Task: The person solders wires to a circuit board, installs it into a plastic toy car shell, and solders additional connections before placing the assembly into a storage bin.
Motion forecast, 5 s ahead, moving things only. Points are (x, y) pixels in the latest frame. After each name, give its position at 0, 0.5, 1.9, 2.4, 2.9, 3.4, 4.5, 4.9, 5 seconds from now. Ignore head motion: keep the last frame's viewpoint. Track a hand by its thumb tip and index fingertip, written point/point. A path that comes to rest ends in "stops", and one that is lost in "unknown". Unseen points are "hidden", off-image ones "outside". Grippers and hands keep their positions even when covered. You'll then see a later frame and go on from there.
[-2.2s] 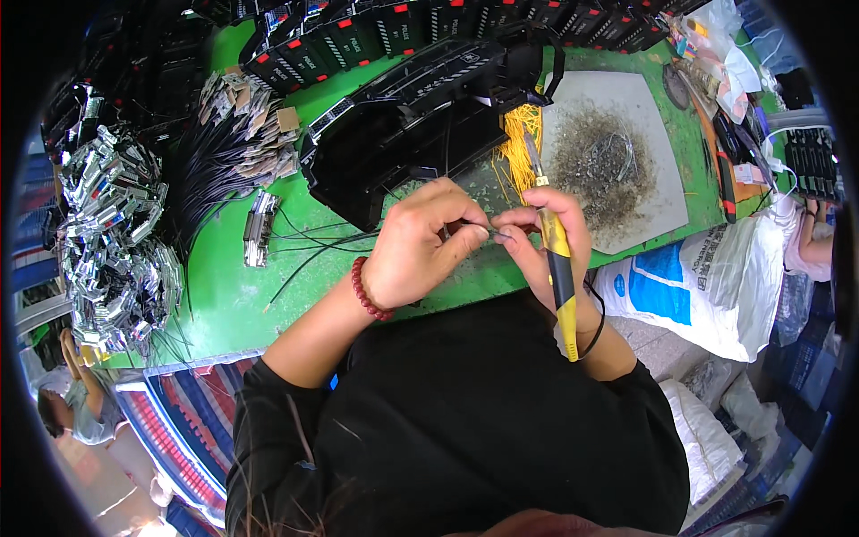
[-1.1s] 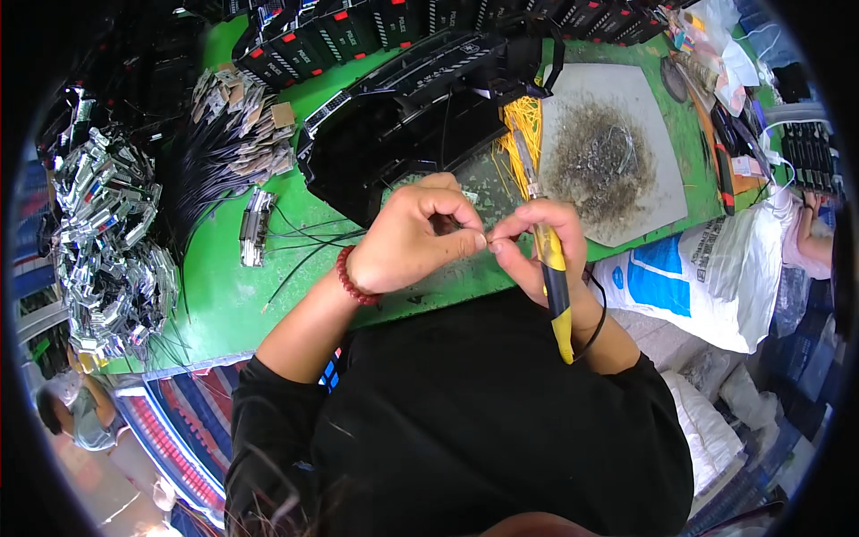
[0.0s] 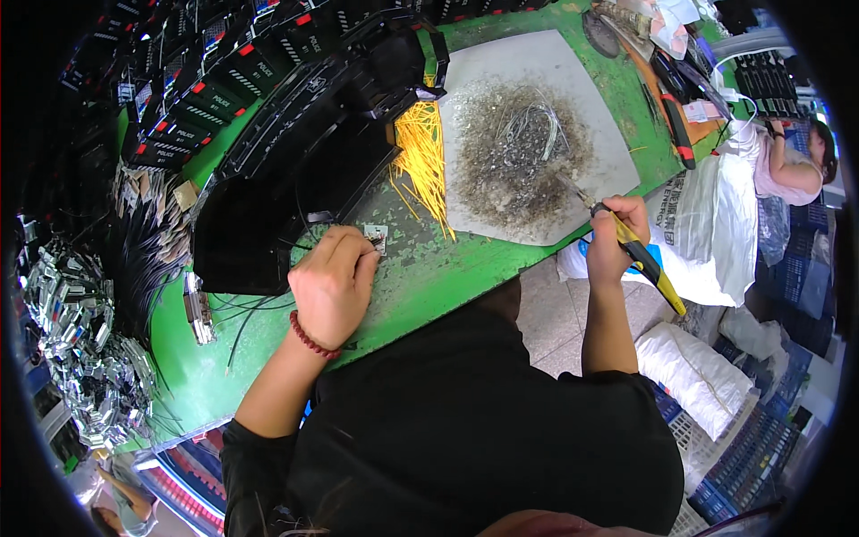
yellow and black soldering iron: (628, 243) (623, 232) (495, 278) (493, 279) (494, 279) (498, 280) (500, 282) (487, 262) (487, 271)
right hand: (596, 210)/(606, 205) (587, 198)/(596, 195) (454, 273)/(466, 256) (449, 274)/(461, 259) (454, 275)/(466, 260) (455, 273)/(467, 259) (453, 275)/(466, 261) (445, 260)/(449, 222) (438, 261)/(434, 236)

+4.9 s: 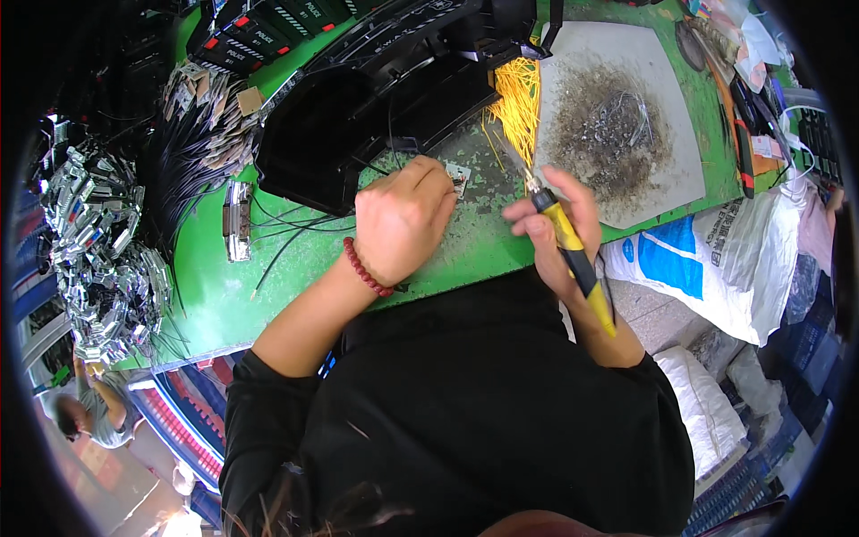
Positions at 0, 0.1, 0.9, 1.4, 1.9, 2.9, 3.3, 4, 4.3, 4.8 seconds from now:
yellow and black soldering iron: (564, 234) (561, 242) (563, 160) (669, 210) (583, 266) (559, 197) (514, 229) (443, 295) (478, 291) (512, 277)
black toy car shell: (389, 90) (389, 90) (413, 69) (485, 133) (479, 140) (291, 441) (279, 398) (398, 459) (397, 449) hidden
left hand: (445, 194)/(442, 195) (443, 194)/(440, 194) (346, 205)/(349, 168) (494, 121)/(507, 110) (458, 138)/(407, 144) (287, 460)/(282, 458) (275, 416)/(268, 412) (416, 475)/(418, 473) (413, 469)/(416, 469) (237, 441)/(231, 439)
right hand: (523, 222)/(532, 185) (515, 221)/(515, 194) (476, 136)/(526, 90) (640, 160)/(681, 150) (546, 251)/(541, 243) (468, 155)/(454, 101) (439, 193)/(426, 140) (343, 289)/(321, 227) (372, 287)/(349, 216) (455, 244)/(447, 230)

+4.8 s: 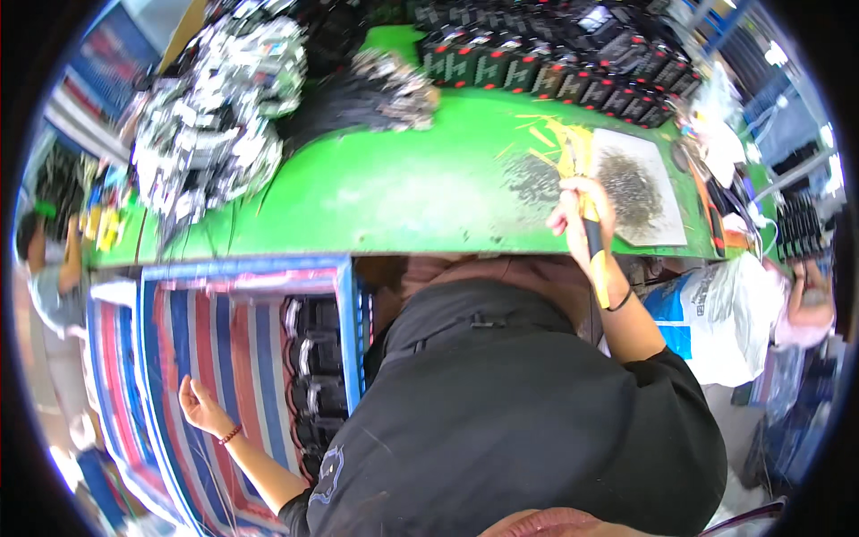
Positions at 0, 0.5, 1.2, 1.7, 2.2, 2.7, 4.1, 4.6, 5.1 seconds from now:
yellow and black soldering iron: (589, 222) (590, 208) (589, 179) (595, 199) (565, 196) (626, 203) (680, 239) (603, 221) (596, 223)
small circuit board with wire: hidden hidden (533, 147) (547, 193) (538, 189) (532, 184) stops
left hand: (192, 381)/(187, 376) (442, 111)/(443, 111) (519, 155)/(529, 144) (541, 189)/(536, 174) (438, 177)/(441, 170) (512, 155)/(506, 149) (517, 197)/(522, 189) stops
right hand: (562, 193)/(560, 184) (564, 194)/(562, 186) (560, 168)/(564, 157) (549, 197)/(571, 177) (538, 195)/(547, 176) (605, 186)/(606, 177) (663, 222)/(668, 219) (579, 215)/(586, 210) (569, 216)/(576, 211)

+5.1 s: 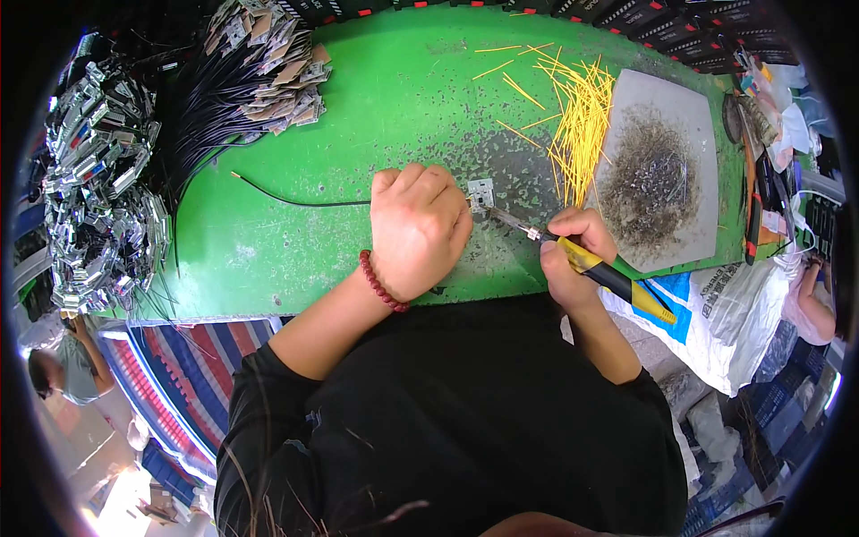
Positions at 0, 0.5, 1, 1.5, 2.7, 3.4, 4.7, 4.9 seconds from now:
yellow and black soldering iron: (580, 258) (589, 270) (655, 281) (650, 275) (581, 264) (577, 264) (583, 233) (560, 247)
short yellow wire: hidden hidden hidden (542, 145) (471, 211) (469, 210) (450, 227) (450, 227)
left hand: (459, 208)/(455, 213) (460, 207)/(454, 213) (519, 144)/(520, 137) (510, 132)/(510, 123) (456, 211)/(452, 213) (457, 212)/(451, 215) (98, 183)/(92, 181) (95, 181)/(91, 151)
right hand: (540, 242)/(554, 230) (551, 257)/(568, 241) (638, 260)/(649, 250) (631, 254)/(641, 243) (543, 248)/(557, 236) (533, 249)/(550, 236) (536, 210)/(527, 185) (518, 227)/(514, 203)

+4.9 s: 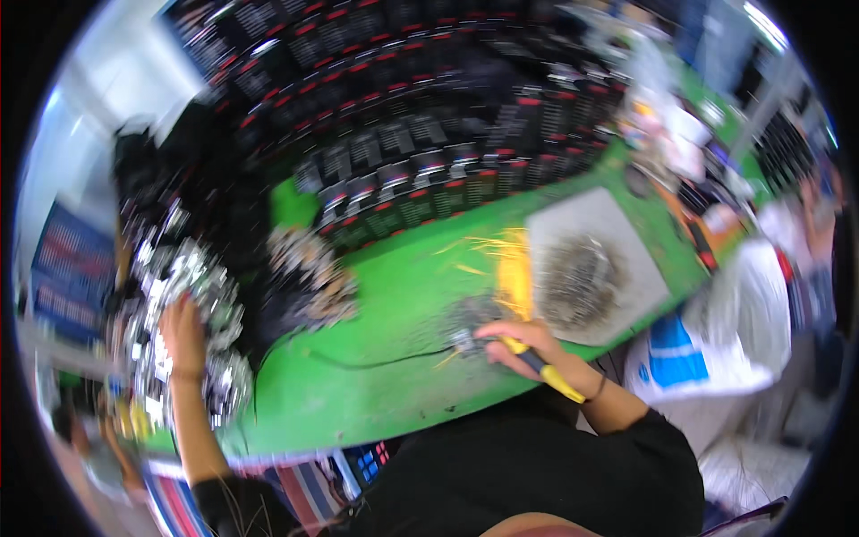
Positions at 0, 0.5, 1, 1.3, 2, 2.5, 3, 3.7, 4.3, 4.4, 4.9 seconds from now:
yellow and black soldering iron: (519, 350) (565, 336) (705, 308) (608, 245) (500, 288) (507, 311) (502, 341) (515, 331) (520, 335) (520, 335) (509, 331)
chrome light bar with black wires: hidden hidden (388, 224) (432, 212) (442, 238) (332, 319) (326, 341) stops
left hand: (193, 324)/(193, 300) (168, 317)/(165, 311) (350, 298)/(365, 218) (420, 240)/(410, 230) (440, 241)/(429, 217) (331, 324)/(320, 318) (455, 334)/(455, 315) (456, 341)/(455, 338) (464, 340)/(460, 338) (465, 342)/(461, 340) (467, 347)/(464, 344)
right hand: (490, 348)/(480, 334) (532, 329)/(526, 309) (681, 291)/(688, 268) (552, 259)/(567, 205) (473, 275)/(466, 266) (494, 306)/(481, 294) (478, 336)/(473, 326) (484, 334)/(487, 310) (486, 337)/(493, 314) (488, 337)/(493, 314) (475, 339)/(479, 310)

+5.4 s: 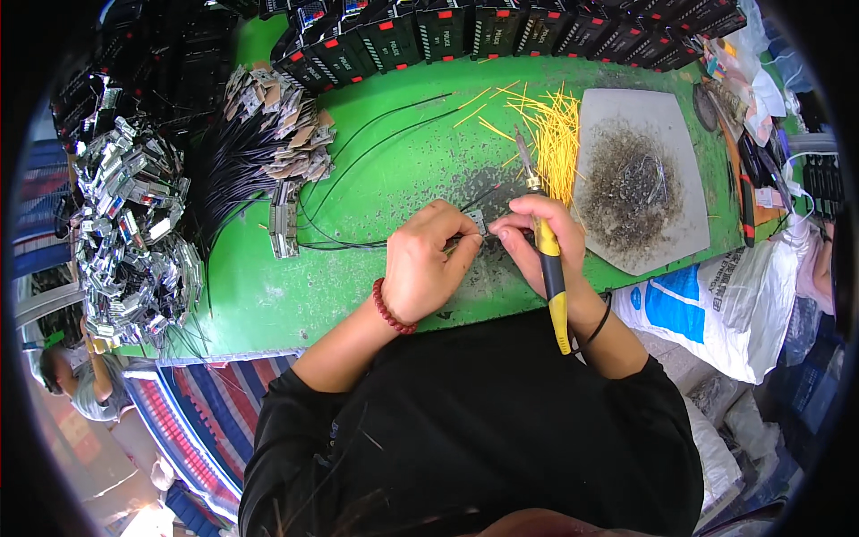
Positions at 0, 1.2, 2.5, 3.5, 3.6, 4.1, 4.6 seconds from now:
yellow and black soldering iron: (545, 238) (680, 248) (581, 267) (577, 265) (576, 264) (584, 267) (592, 252)
left hand: (473, 238)/(468, 234) (459, 233)/(461, 230) (471, 225)/(470, 222) stops
right hand: (503, 230)/(512, 204) (662, 224)/(668, 219) (550, 257)/(563, 245) (547, 256)/(560, 245) (547, 256)/(560, 244) (559, 253)/(569, 245) (572, 245)/(581, 205)

